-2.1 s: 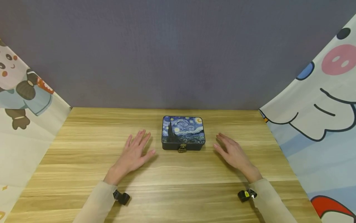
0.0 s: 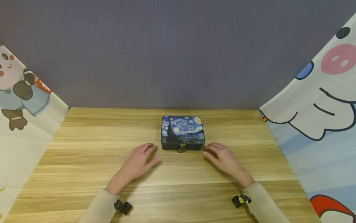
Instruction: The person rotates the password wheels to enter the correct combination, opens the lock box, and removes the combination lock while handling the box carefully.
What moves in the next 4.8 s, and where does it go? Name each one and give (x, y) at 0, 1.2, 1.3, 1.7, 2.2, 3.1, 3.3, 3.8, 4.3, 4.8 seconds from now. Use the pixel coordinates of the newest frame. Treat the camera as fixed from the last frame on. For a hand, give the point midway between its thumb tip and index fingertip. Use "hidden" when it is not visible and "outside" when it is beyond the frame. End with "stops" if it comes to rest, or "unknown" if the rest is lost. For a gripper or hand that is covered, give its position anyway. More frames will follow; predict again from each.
left hand: (159, 154) (161, 153) (161, 153) (166, 154) (169, 155) (174, 155) (175, 156) (178, 156) (179, 155) (180, 154)
right hand: (206, 152) (202, 155) (201, 155) (199, 156) (195, 157) (190, 158) (190, 157) stops

